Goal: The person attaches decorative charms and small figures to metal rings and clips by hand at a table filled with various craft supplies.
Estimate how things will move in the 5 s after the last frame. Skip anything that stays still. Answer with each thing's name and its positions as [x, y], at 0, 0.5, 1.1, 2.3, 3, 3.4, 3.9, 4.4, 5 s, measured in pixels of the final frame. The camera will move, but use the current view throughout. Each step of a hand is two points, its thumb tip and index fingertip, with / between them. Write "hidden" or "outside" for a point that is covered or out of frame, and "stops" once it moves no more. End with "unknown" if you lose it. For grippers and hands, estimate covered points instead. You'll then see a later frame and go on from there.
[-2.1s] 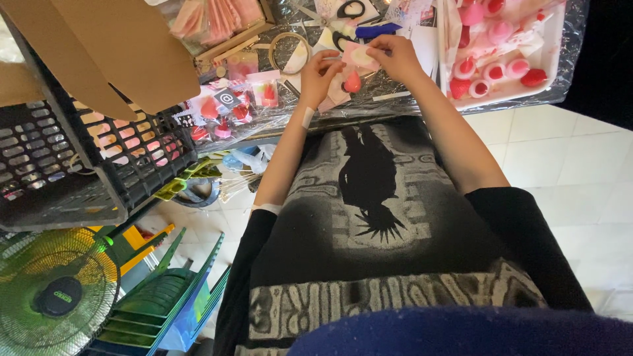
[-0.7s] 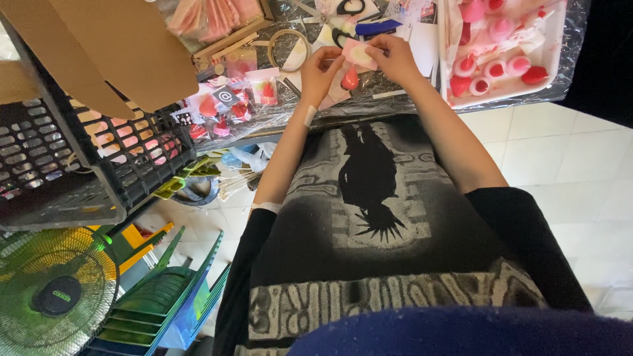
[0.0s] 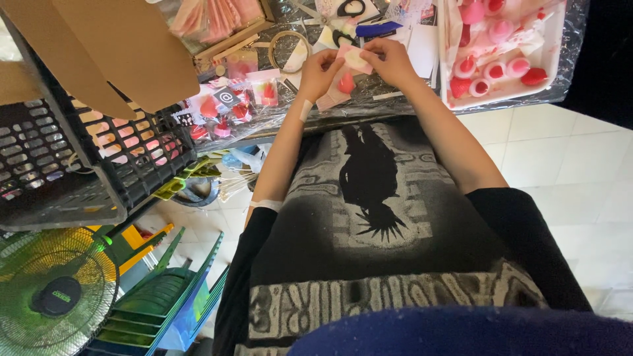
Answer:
clear packet with pink header card and red strawberry charm: [351, 69] [337, 46] [344, 44] [306, 57] [347, 52] [348, 55] [344, 52] [352, 54] [355, 56]
blue stapler: [379, 30] [379, 30] [379, 30] [378, 28] [402, 10] [378, 16] [384, 15] [382, 25] [383, 28]
left hand: [343, 61]/[343, 58] [322, 45]/[323, 40] [330, 47]/[330, 41] [290, 56]/[292, 52] [335, 47]/[334, 39] [338, 50]/[337, 42] [334, 48]/[333, 39] [342, 51]/[340, 41] [347, 53]/[345, 46]
right hand: [362, 55]/[363, 52] [331, 72]/[333, 50] [339, 64]/[339, 55] [374, 40]/[382, 15] [412, 7]/outside [384, 9]/outside [391, 4]/outside outside outside/[383, 2]

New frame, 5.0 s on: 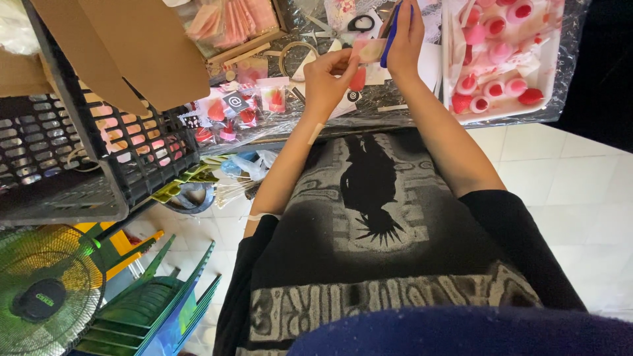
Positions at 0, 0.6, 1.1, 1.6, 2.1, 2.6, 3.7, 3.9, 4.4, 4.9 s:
clear packet with pink header card and red strawberry charm: [364, 61] [353, 60] [368, 78] [369, 82] [369, 85] [358, 75] [381, 78] [382, 81] [374, 69] [363, 63]
blue stapler: [392, 36] [384, 62] [392, 67] [396, 61] [391, 62] [408, 46] [418, 32] [422, 33] [406, 32] [392, 32]
left hand: [356, 58]/[354, 51] [347, 81]/[350, 65] [371, 98]/[370, 85] [356, 71]/[357, 65] [363, 76]/[363, 76] [355, 72]/[350, 74] [374, 87]/[376, 79] [376, 92]/[380, 86] [371, 70]/[365, 70] [360, 55]/[355, 61]
right hand: [406, 6]/[392, 12] [366, 51]/[372, 52] [373, 76]/[382, 65] [379, 76]/[387, 60] [378, 81]/[383, 58] [417, 15]/[402, 30] outside/[418, 12] outside/[418, 11] outside/[404, 12] outside/[392, 9]

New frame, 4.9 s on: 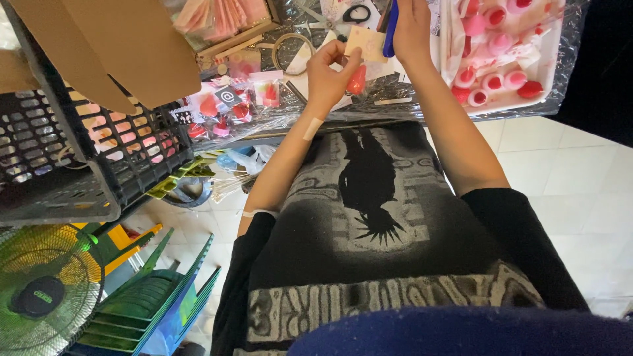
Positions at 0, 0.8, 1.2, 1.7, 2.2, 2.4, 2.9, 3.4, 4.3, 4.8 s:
blue stapler: [391, 28] [387, 31] [389, 31] [408, 17] [380, 26] [380, 25] [372, 31] [372, 31] [403, 21] hidden
left hand: [358, 51]/[354, 58] [360, 52]/[355, 60] [363, 54]/[355, 63] [354, 53]/[349, 59] [358, 57]/[355, 59] [356, 59]/[357, 55] [361, 56]/[355, 55] [361, 56]/[356, 56] [346, 64]/[342, 55] [351, 79]/[352, 68]
right hand: outside/[391, 4] outside/[390, 8] outside/[392, 8] outside/[407, 1] outside/[378, 6] outside/[382, 5] outside/[379, 4] outside/[380, 6] outside [357, 57]/[359, 46]

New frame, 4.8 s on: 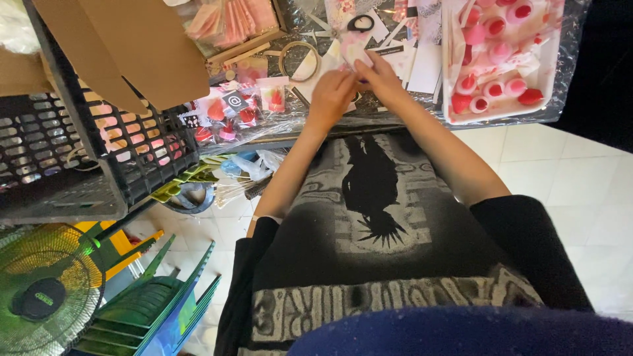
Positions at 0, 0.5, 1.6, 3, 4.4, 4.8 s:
clear packet with pink header card and red strawberry charm: [354, 59] [351, 75] [344, 50] [312, 48] [283, 51] [285, 53]
clear charm packet with black @ label: [234, 102] [234, 102] [234, 102] [234, 102] [236, 102] [248, 85]
left hand: [352, 84]/[352, 73] [341, 79]/[343, 74] [350, 81]/[351, 61] [272, 118]/[270, 109] [252, 100]/[249, 92] [253, 76]/[251, 65]
right hand: [358, 62]/[360, 51] [368, 54]/[355, 66] [350, 63]/[348, 47] [336, 53]/[335, 45] [301, 48]/[302, 48] [304, 53]/[298, 54]

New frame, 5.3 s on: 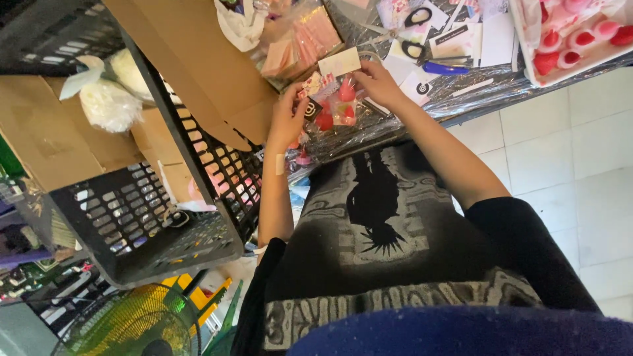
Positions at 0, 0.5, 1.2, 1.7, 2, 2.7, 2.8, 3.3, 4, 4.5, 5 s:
clear packet with pink header card and red strawberry charm: [342, 74] [345, 72] [304, 92] [310, 102] [306, 109] stops
clear charm packet with black @ label: [313, 105] [312, 111] [314, 118] [315, 126] [315, 118] [296, 129] [294, 131] [283, 137] stops
small pink pot: hidden hidden hidden hidden hidden hidden hidden hidden [547, 24] [417, 73] [368, 69]
left hand: [307, 98]/[303, 85] [305, 105]/[298, 85] [309, 117]/[302, 109] [317, 138]/[318, 127] [311, 119]/[303, 99] [330, 113]/[304, 92] [336, 109]/[315, 87] [415, 78]/[418, 64] [507, 44]/[506, 26] [416, 82]/[405, 71] [375, 76]/[353, 59]
right hand: [355, 74]/[348, 72] [360, 71]/[356, 72] [315, 90]/[314, 81] [324, 103]/[329, 96] [325, 77]/[327, 65] [400, 52]/[394, 37] [420, 51]/[410, 35] [566, 23]/[585, 2] [521, 52]/[520, 29] [484, 56]/[485, 51] outside

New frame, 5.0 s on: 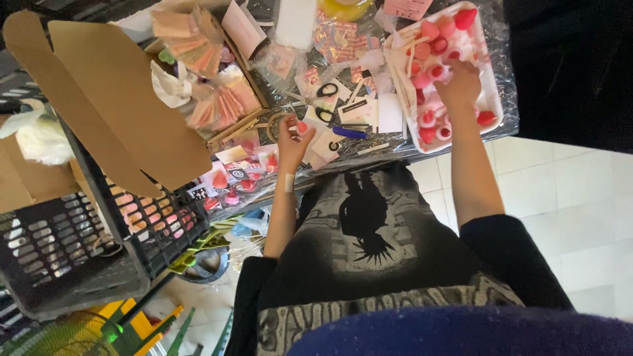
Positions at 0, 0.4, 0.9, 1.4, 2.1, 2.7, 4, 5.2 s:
small pink pot: [302, 128] [266, 123] [359, 87] [373, 68] [373, 68] [373, 68] [373, 68] hidden
red strawberry-shaped pot: [436, 71] [427, 64] [384, 92] [376, 97] [322, 88] [323, 91] [313, 91] [199, 105]
left hand: [313, 131]/[294, 115] [281, 126]/[262, 108] [368, 105]/[374, 62] [367, 83]/[373, 58] [312, 76]/[329, 84] [314, 78]/[332, 82] [302, 92]/[311, 82] [186, 109]/[199, 100]
right hand: [440, 79]/[449, 61] [418, 72]/[432, 50] [377, 104]/[386, 81] [364, 108]/[377, 86] [441, 88]/[434, 80] [391, 124]/[396, 118] [391, 86]/[402, 78] [220, 72]/[213, 71]

